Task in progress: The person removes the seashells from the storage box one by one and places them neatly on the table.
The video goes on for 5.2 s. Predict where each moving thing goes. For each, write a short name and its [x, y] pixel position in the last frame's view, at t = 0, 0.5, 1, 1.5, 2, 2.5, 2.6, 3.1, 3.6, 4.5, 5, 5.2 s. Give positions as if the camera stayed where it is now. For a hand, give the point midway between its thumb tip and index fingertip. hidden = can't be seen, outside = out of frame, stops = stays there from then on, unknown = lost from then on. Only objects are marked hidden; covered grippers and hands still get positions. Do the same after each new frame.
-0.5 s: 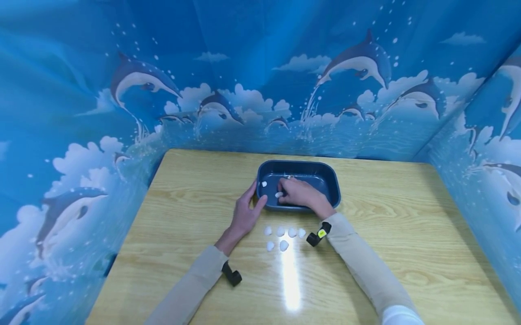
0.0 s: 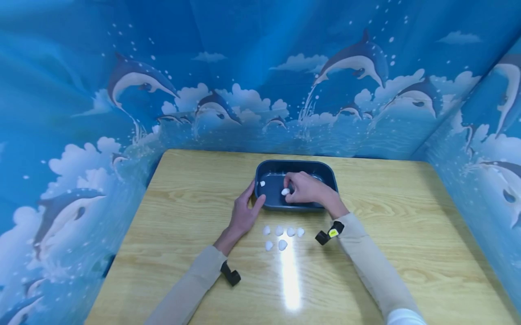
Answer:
white seashell: [285, 191] [291, 207] [296, 239] [297, 246] stops
small brown and cream seashell: [289, 177] [289, 177] [289, 177] [289, 177] [289, 177] [289, 177] [289, 177] [289, 177] [288, 177] [293, 185] stops
right hand: [286, 193] [293, 209] [297, 241] [298, 248] [295, 246] [296, 215] [296, 209] [295, 192] [290, 181] [292, 186] stops

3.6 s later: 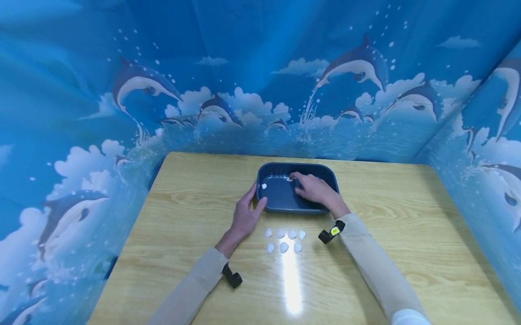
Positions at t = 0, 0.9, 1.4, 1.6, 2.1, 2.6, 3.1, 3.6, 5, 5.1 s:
small brown and cream seashell: [290, 180] [294, 187] [294, 190] [293, 190] [294, 190] [295, 191] [294, 193] stops
right hand: [291, 183] [294, 188] [294, 191] [294, 192] [293, 193] stops

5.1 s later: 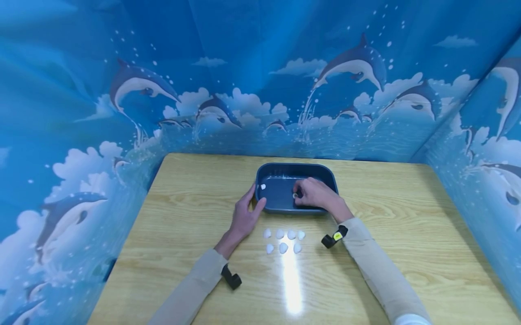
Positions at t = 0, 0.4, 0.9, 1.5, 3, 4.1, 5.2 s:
small brown and cream seashell: [295, 196] [296, 193] [304, 199] [314, 227] hidden [313, 235] hidden
right hand: [294, 197] [296, 195] [305, 201] [315, 230] [304, 227] [272, 195] [265, 193]

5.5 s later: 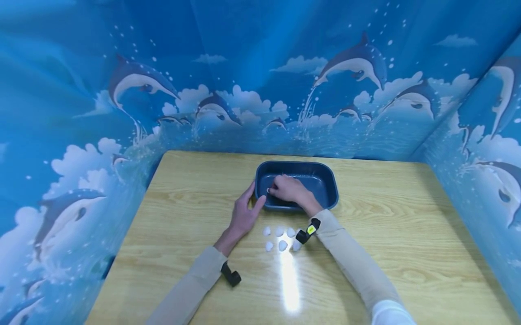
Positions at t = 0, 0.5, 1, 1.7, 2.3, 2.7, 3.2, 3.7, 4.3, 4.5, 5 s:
small white seashell: [269, 190] [270, 190] [273, 191] [274, 190] [274, 190] [273, 191] [274, 192] [274, 192] [278, 193] [283, 192] [294, 205]
right hand: [272, 194] [268, 191] [273, 190] [273, 193] [274, 193] [273, 194] [274, 195] [275, 196] [279, 195] [283, 194] [296, 208]

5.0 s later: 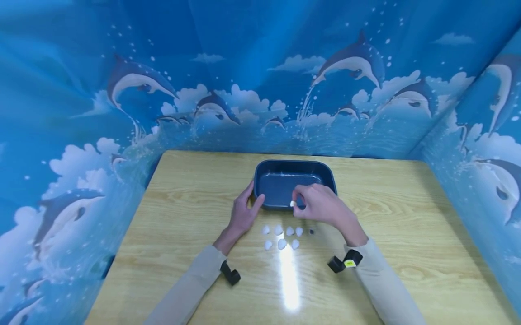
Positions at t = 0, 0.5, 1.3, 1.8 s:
small white seashell: [292, 204] [313, 229] [323, 231] [320, 232]
right hand: [294, 207] [316, 230] [324, 232] [321, 231]

